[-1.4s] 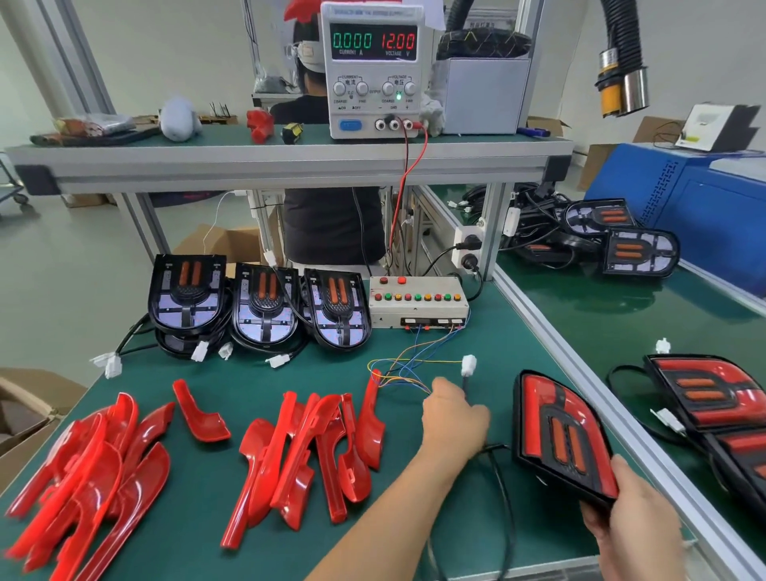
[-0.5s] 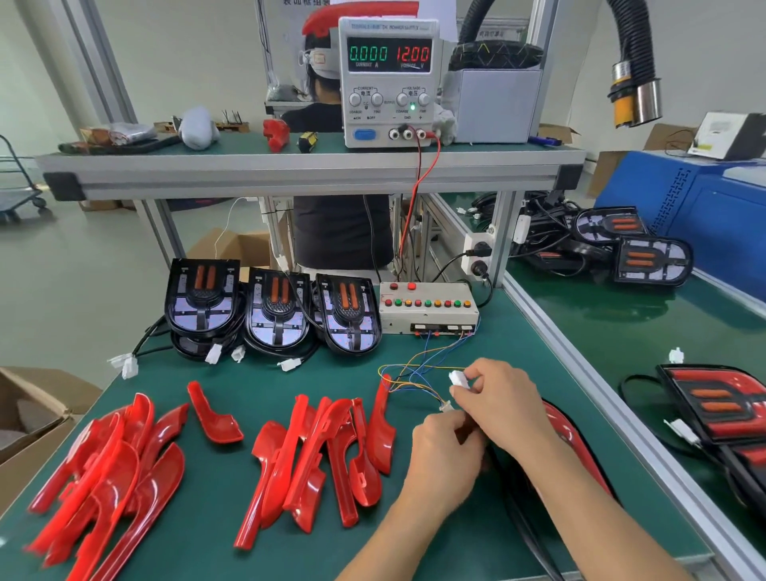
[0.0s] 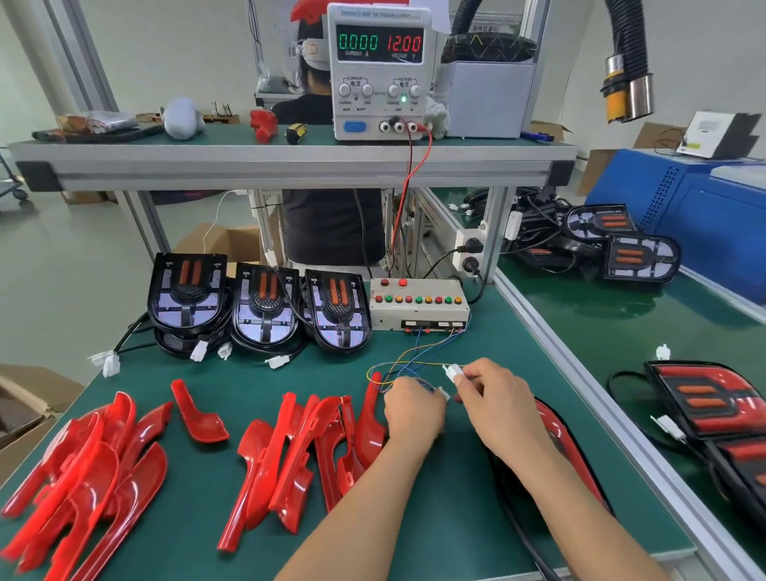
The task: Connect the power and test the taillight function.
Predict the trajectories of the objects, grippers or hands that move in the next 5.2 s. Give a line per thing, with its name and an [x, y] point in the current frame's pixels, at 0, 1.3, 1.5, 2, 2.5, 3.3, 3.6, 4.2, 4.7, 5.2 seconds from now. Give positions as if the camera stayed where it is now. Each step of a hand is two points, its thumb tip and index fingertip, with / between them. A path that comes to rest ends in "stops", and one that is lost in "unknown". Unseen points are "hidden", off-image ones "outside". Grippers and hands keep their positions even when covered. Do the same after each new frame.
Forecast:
taillight with red lens and cable: [560, 448] [560, 448] [560, 448] [560, 448] [560, 448] [560, 448] [560, 448] [520, 440] [495, 395] [494, 393]
white test connector with colored wires: [440, 394] [434, 367] [433, 368] [433, 372] [432, 380] [429, 382] [424, 385] [417, 375] [411, 367] [411, 367]
left hand: [437, 396]/[433, 406] [430, 370]/[442, 359] [428, 371]/[441, 359] [421, 371]/[434, 363] [417, 377]/[418, 384] [410, 382]/[416, 390] [395, 387]/[413, 379] [468, 410]/[465, 411] [398, 318]/[396, 326] [405, 321]/[397, 299]
right hand: [454, 371]/[458, 381] [455, 368]/[449, 377] [455, 368]/[448, 383] [447, 371]/[443, 384] [437, 374]/[443, 389] [428, 377]/[438, 398] [564, 379]/[563, 418] [543, 436]/[538, 466] [539, 406]/[518, 414] [543, 402]/[519, 403]

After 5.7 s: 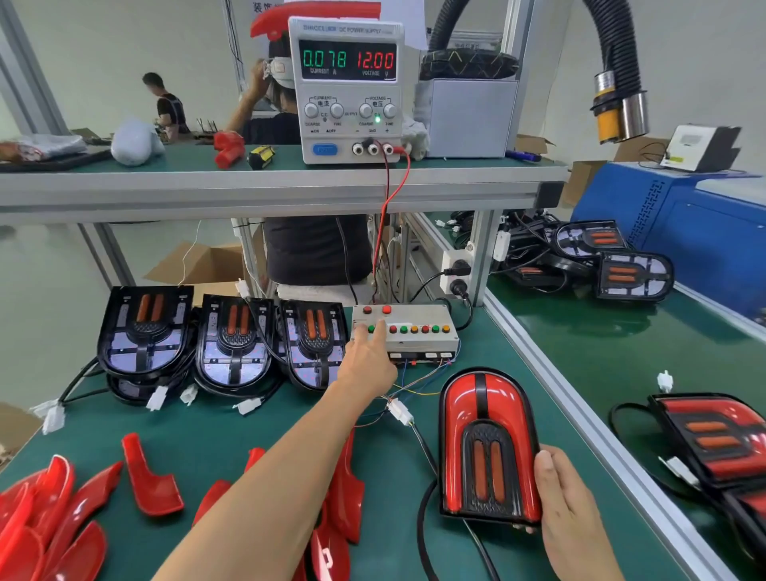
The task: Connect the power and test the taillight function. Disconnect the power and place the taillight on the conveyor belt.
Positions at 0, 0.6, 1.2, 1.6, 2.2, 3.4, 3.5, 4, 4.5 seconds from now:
taillight with red lens and cable: [488, 448] [489, 448] [488, 447] [488, 448] [489, 447] [491, 450] [491, 452] [490, 457] [514, 460]
left hand: [380, 364]/[378, 321] [378, 363]/[376, 324] [377, 361]/[373, 325] [376, 360]/[373, 328] [423, 359]/[436, 322] [425, 351]/[438, 341] [422, 368]/[432, 366] [393, 413]/[400, 403] [403, 420]/[397, 407]
right hand: [543, 457]/[514, 457] [537, 458]/[510, 459] [538, 457]/[510, 457] [539, 453]/[511, 455] [536, 455]/[507, 461] [540, 454]/[513, 464] [539, 453]/[513, 464] [536, 446]/[513, 487] [391, 436]/[405, 413]

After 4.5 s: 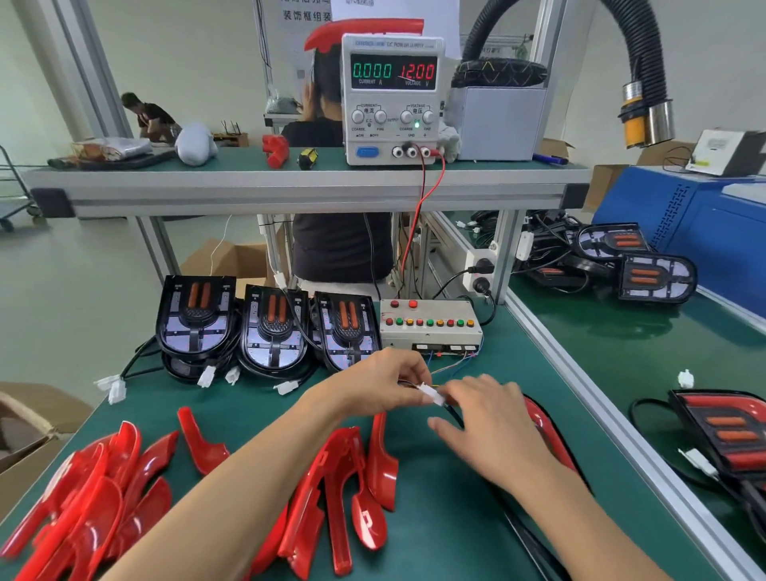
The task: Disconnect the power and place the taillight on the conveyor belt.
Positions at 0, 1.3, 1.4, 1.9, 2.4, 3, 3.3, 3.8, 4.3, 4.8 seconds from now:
taillight with red lens and cable: [548, 441] [548, 441] [548, 441] [548, 441] [548, 441] [531, 440] [521, 445] [555, 472] [571, 452] outside
white test connector with colored wires: [425, 389] [429, 394] [431, 392] [429, 393] [412, 398] [423, 415] [429, 423] stops
left hand: [435, 400]/[428, 389] [428, 389]/[417, 397] [429, 387]/[420, 394] [429, 389]/[418, 398] [408, 393]/[404, 388] [448, 417]/[411, 429] [456, 499]/[448, 462] [466, 469]/[473, 449] [510, 419]/[528, 425] outside
right hand: [424, 413]/[435, 394] [422, 392]/[438, 396] [422, 389]/[439, 394] [421, 390]/[435, 399] [441, 392]/[444, 397] [562, 453]/[570, 479] [544, 460]/[547, 484] [583, 507]/[548, 511] [594, 516]/[572, 488] outside/[748, 560]

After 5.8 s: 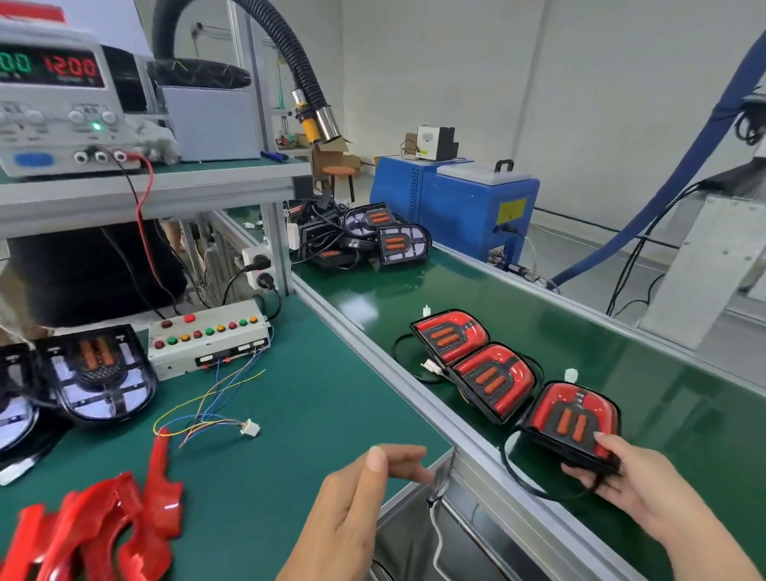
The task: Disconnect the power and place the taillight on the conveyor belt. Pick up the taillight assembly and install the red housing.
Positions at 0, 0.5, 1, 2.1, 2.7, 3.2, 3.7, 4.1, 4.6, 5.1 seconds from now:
black taillight assembly with exposed LED board: [98, 373] [98, 373] [98, 373] [99, 374] [81, 373] [103, 392] [170, 313] [153, 268] [137, 340] [131, 440]
left hand: [379, 446]/[424, 445] [306, 505]/[371, 483] outside [80, 414]/[67, 422] [40, 427]/[53, 415] [53, 441]/[80, 423] [79, 450]/[123, 474] [139, 402]/[187, 408] [142, 433]/[160, 408] [50, 444]/[111, 422]
right hand: [592, 440]/[583, 449] [585, 424]/[594, 487] [289, 474]/[292, 461] [265, 469]/[257, 487] [241, 461]/[233, 468] [90, 372]/[92, 345] [192, 306]/[142, 295] [162, 267]/[122, 249] [146, 310]/[85, 317] [99, 398]/[74, 413]

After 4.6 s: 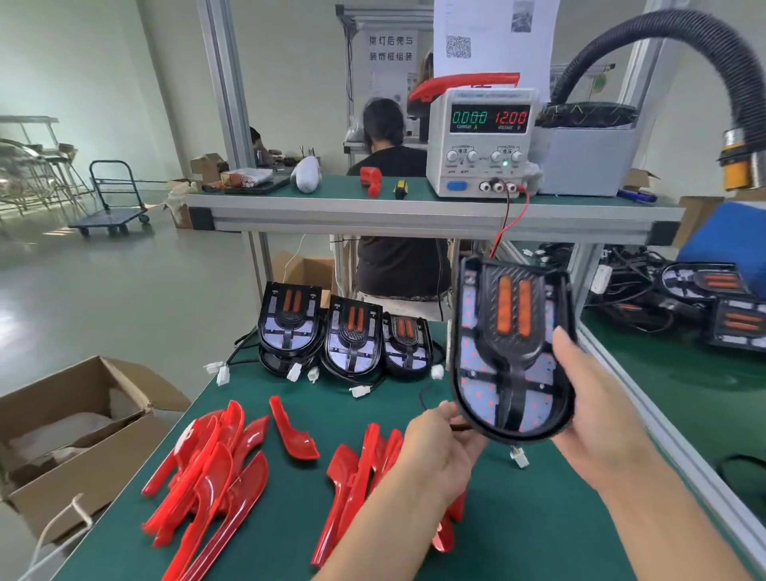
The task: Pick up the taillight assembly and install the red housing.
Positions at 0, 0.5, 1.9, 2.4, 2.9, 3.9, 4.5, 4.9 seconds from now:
black taillight assembly with exposed LED board: [512, 347] [484, 427] [563, 436] [551, 425] [539, 414] [543, 511] [560, 507] [559, 509]
left hand: [464, 418]/[474, 402] [429, 397]/[465, 402] [526, 473]/[510, 451] unknown
right hand: [548, 330]/[497, 319] [512, 392]/[477, 391] [588, 451]/[580, 443] unknown

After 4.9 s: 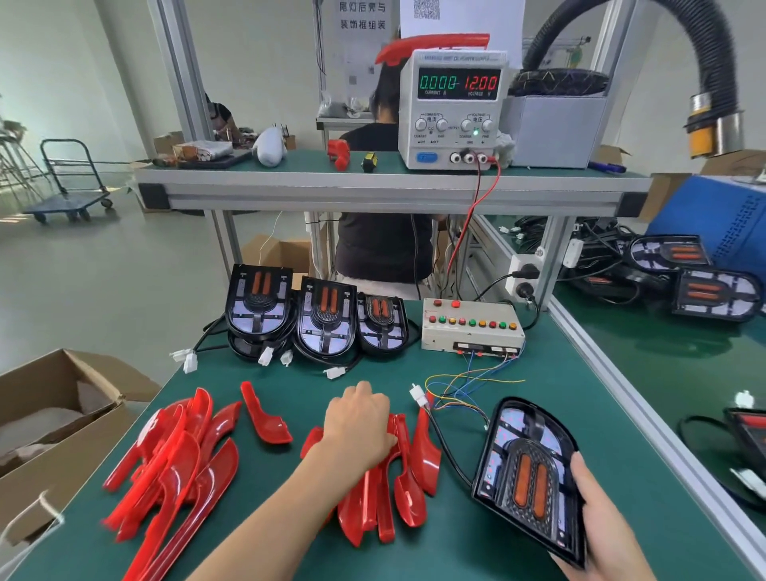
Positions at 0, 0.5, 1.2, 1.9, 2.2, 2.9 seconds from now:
black taillight assembly with exposed LED board: [529, 477] [526, 479] [527, 508] [525, 501] [532, 483] [522, 465]
curved red plastic housing: [365, 465] [405, 408] [558, 491] [575, 497] [570, 466] [555, 441]
left hand: [391, 427]/[374, 407] [412, 375]/[398, 365] [548, 385]/[531, 389] [581, 404]/[531, 401] [550, 421]/[527, 393] [544, 409]/[529, 389]
right hand: [566, 449]/[524, 451] [562, 453]/[515, 451] [569, 449]/[521, 444] [542, 465]/[525, 443] [537, 464]/[521, 439] [530, 451]/[518, 420]

